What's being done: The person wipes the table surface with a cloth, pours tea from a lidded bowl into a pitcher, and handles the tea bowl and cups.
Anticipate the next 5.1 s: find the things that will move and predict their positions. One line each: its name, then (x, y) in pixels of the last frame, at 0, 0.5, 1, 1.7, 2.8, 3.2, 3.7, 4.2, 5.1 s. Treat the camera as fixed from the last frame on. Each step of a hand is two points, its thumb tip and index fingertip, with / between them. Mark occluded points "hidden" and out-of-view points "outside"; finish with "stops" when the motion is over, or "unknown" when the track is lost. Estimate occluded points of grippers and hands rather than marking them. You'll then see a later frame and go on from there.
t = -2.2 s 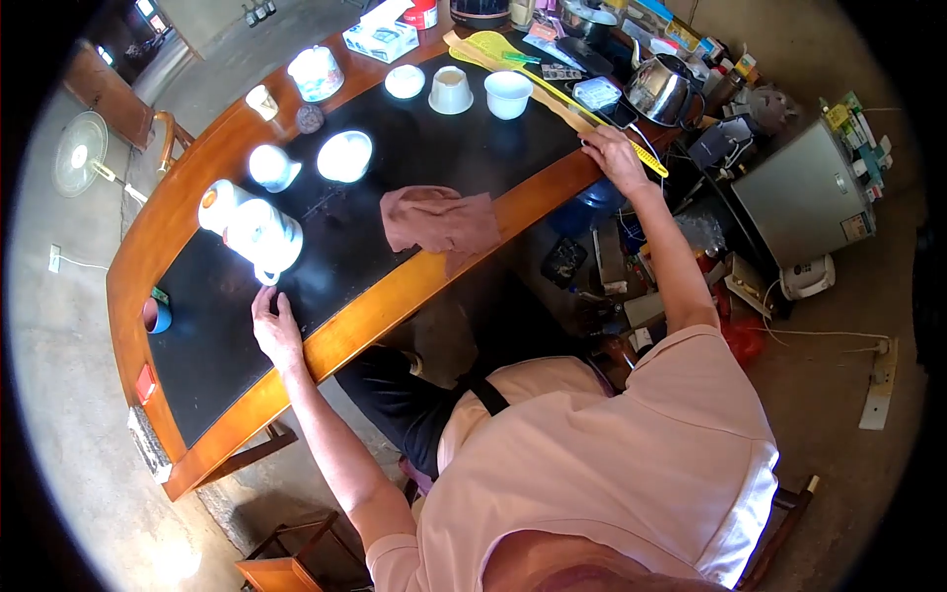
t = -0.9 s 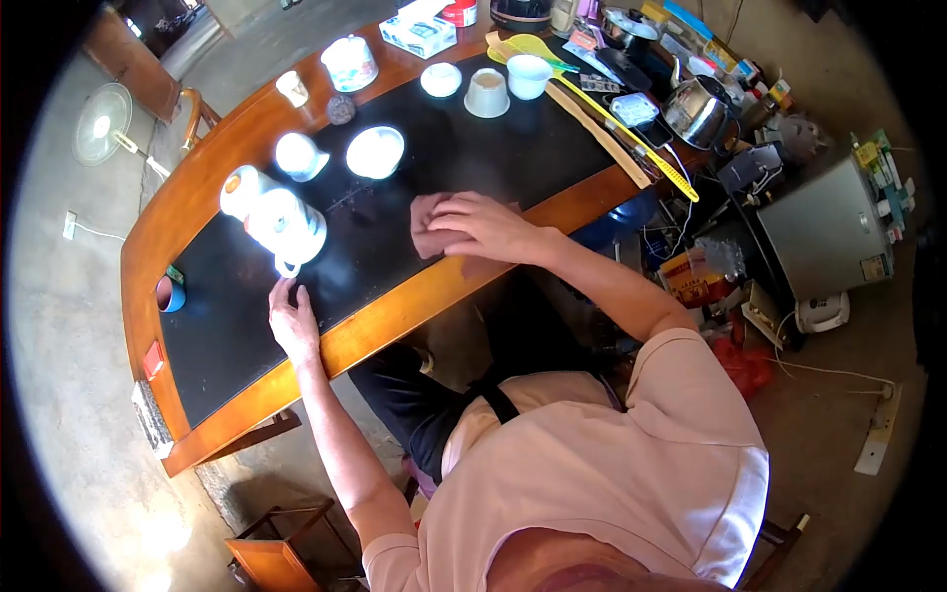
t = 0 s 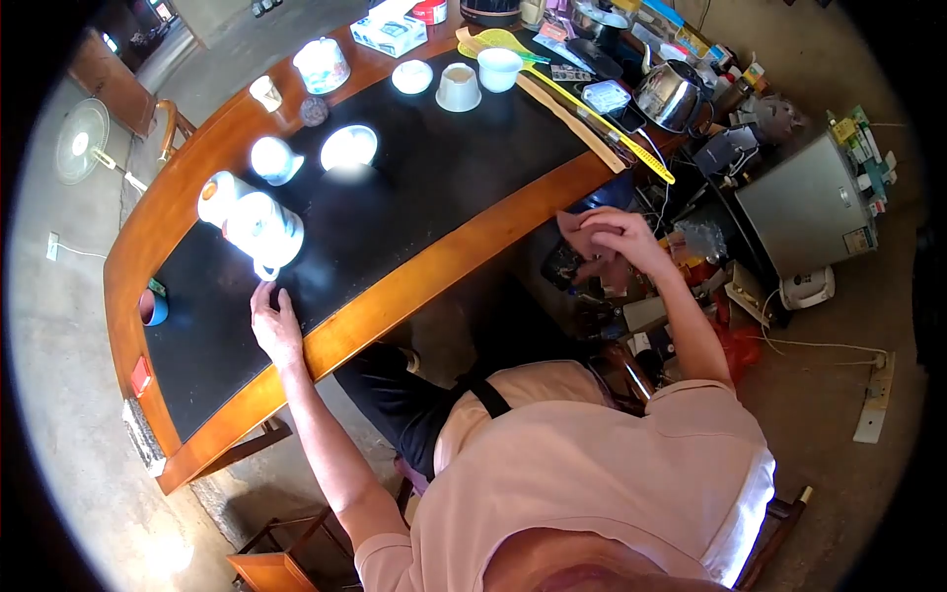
pinkish-brown cloth: (595, 249) (431, 204) (512, 141) (533, 158) (566, 177) (611, 192) (433, 234) (402, 175) (333, 254)
left hand: (280, 290)/(270, 282) (280, 290)/(272, 282) (281, 292)/(271, 282) (281, 292)/(271, 283) (281, 290)/(271, 282) (281, 289)/(271, 282) (234, 350)/(231, 340) stops
right hand: (594, 239)/(585, 230) (446, 225)/(435, 203) (493, 133)/(491, 116) (535, 164)/(532, 157) (563, 172)/(563, 156) (610, 180)/(601, 177) (429, 233)/(414, 226) (388, 168)/(386, 160) (328, 263)/(317, 245)

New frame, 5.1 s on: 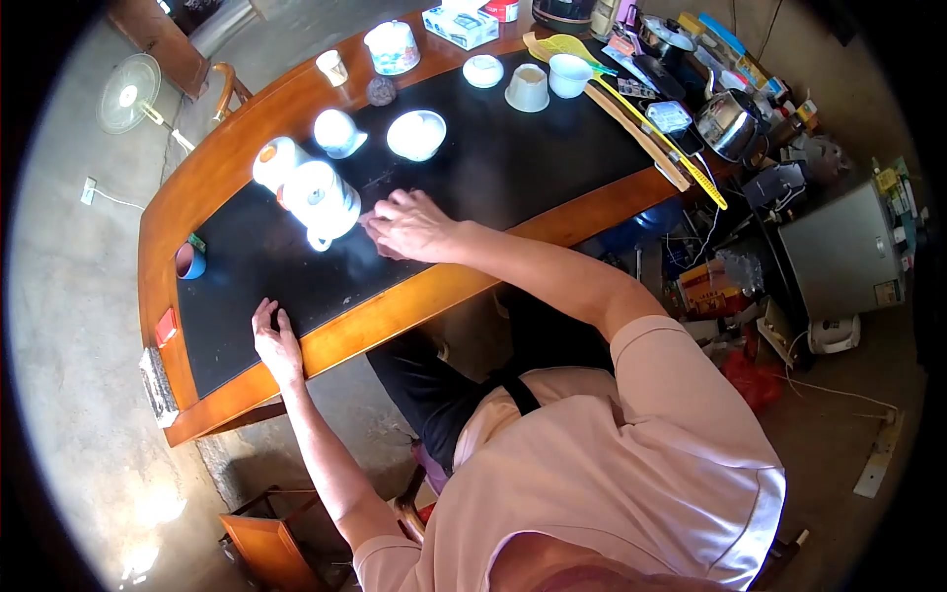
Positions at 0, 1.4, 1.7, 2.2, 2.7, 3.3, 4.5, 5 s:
pinkish-brown cloth: (385, 234) (434, 94) (473, 156) (563, 169) (330, 332) (514, 175) (229, 371) (490, 269)
left hand: (278, 311)/(275, 302) (277, 311)/(275, 303) (279, 311)/(276, 303) (277, 311)/(270, 301) (274, 313)/(274, 305) (265, 312)/(257, 300) (207, 403)/(203, 401) (209, 396)/(207, 404)
right hand: (382, 241)/(373, 222) (426, 92)/(424, 78) (465, 150)/(452, 137) (553, 166)/(553, 148) (330, 361)/(320, 346) (508, 180)/(509, 171) (233, 395)/(226, 380) (502, 287)/(476, 256)

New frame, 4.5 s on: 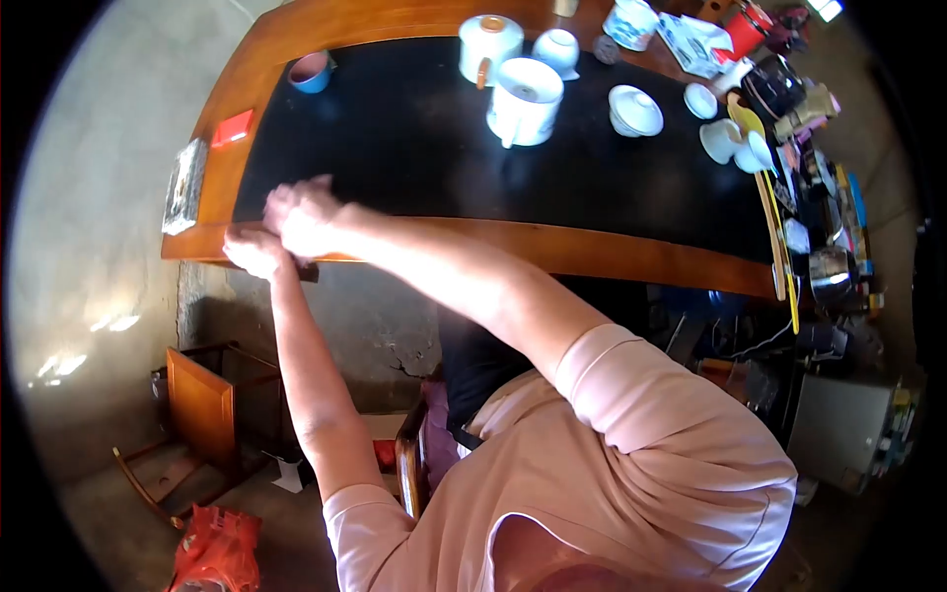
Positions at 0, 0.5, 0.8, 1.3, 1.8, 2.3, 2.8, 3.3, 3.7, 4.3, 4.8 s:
pinkish-brown cloth: (296, 207) (633, 266) (698, 280) (576, 211) (682, 165) (530, 274) (224, 247) (453, 258) (677, 244) (526, 237) (693, 266)
left hand: (240, 230)/(235, 225) (244, 223)/(235, 230) (242, 224)/(234, 229) (255, 231)/(231, 239) (416, 308)/(384, 290) (528, 293)/(530, 260) (207, 244)/(206, 243) (486, 249)/(479, 245) (693, 262)/(697, 247) (339, 164)/(309, 158) (347, 167)/(309, 164)
right hand: (286, 236)/(285, 216) (641, 287)/(645, 249) (699, 288)/(711, 254) (586, 224)/(585, 199) (688, 162)/(691, 157) (547, 313)/(542, 274) (705, 249)/(710, 234) (701, 249)/(701, 233) (731, 291)/(734, 269) (508, 274)/(515, 243) (701, 294)/(707, 272)

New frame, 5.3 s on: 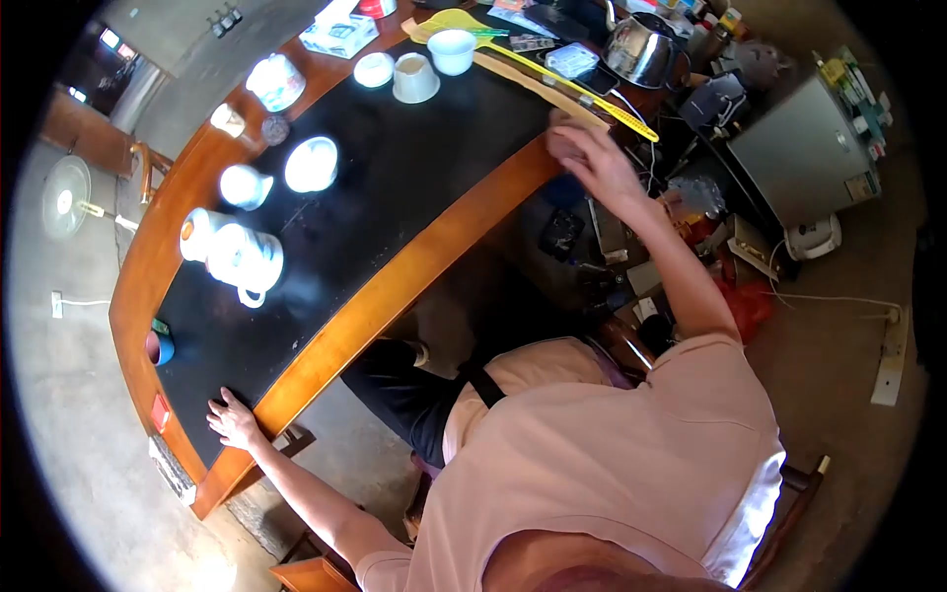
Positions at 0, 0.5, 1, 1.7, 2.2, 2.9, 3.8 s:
pinkish-brown cloth: (568, 139) (475, 107) (432, 127) (435, 126) (418, 139) stops
white handled pitcher with strainer: (246, 259) (246, 259) (246, 259) (249, 238) stops
left hand: (223, 387)/(208, 401) (224, 389)/(209, 403) (236, 331)/(236, 323) (237, 268)/(257, 280) (164, 285)/(184, 296) (172, 299)/(185, 301) (174, 296)/(189, 297)
right hand: (568, 160)/(560, 129) (469, 122)/(463, 104) (433, 144)/(419, 115) (432, 139)/(422, 114) (328, 144)/(318, 139) (298, 171)/(300, 169) (306, 164)/(298, 171)

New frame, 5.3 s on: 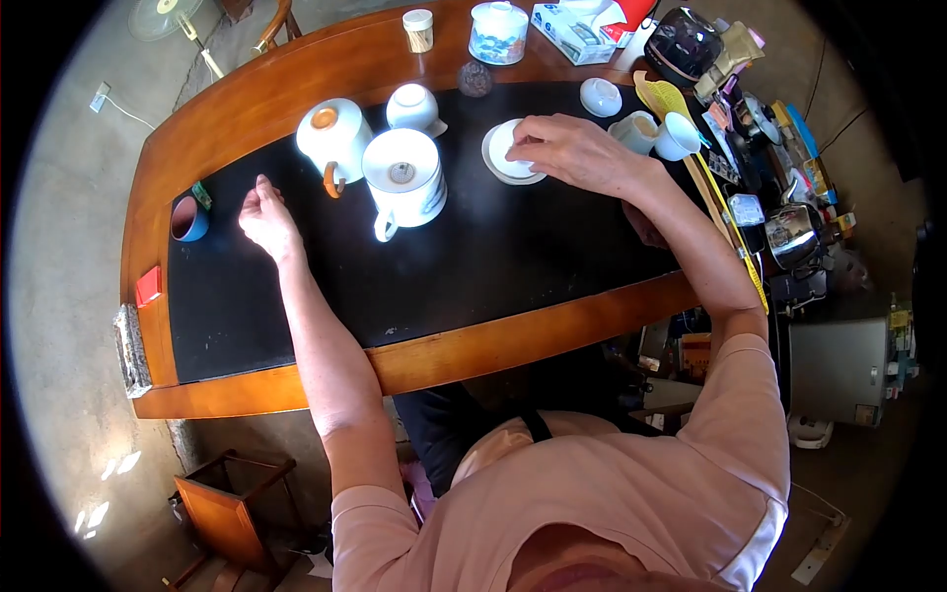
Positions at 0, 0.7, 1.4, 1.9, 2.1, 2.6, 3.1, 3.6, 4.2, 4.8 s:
white porcelain tea bowl: (515, 157) (515, 157) (515, 157) (515, 157) (515, 157) (517, 156) (516, 155) (504, 140) (457, 127) (450, 126)
white tea bowl lid: (516, 149) (524, 143) (528, 137) (518, 153) (519, 151) (519, 151) (518, 150) (503, 135) (454, 123) (445, 125)
right hand: (536, 160)/(515, 154) (546, 161)/(529, 148) (537, 137)/(524, 120) (522, 159)/(511, 143) (519, 178)/(510, 144) (514, 195)/(508, 143) (515, 185)/(507, 140) (506, 175)/(489, 125) (469, 170)/(430, 125) (470, 167)/(422, 130)

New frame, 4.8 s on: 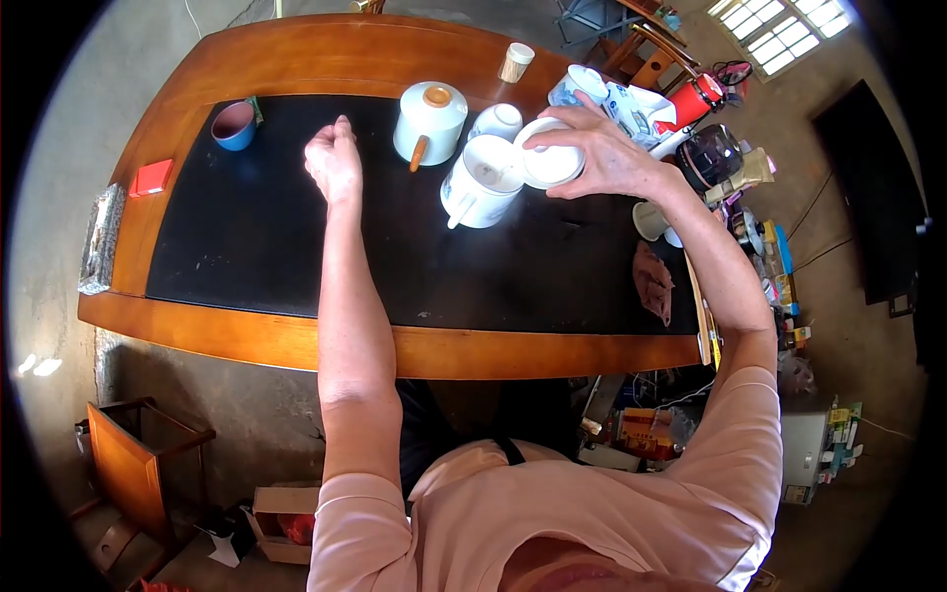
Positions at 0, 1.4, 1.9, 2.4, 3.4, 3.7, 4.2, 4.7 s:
white porcelain tea bowl: (549, 155) (535, 144) (533, 143) (529, 134) (523, 142) stops
white tea bowl lid: (552, 152) (538, 147) (536, 146) (533, 140) (524, 150) stops
right hand: (557, 194)/(532, 148) (552, 180)/(518, 146) (548, 170)/(515, 141) (556, 161)/(517, 136) (549, 156)/(506, 141) (548, 155)/(506, 142) (549, 155)/(512, 143) (553, 160)/(515, 148)

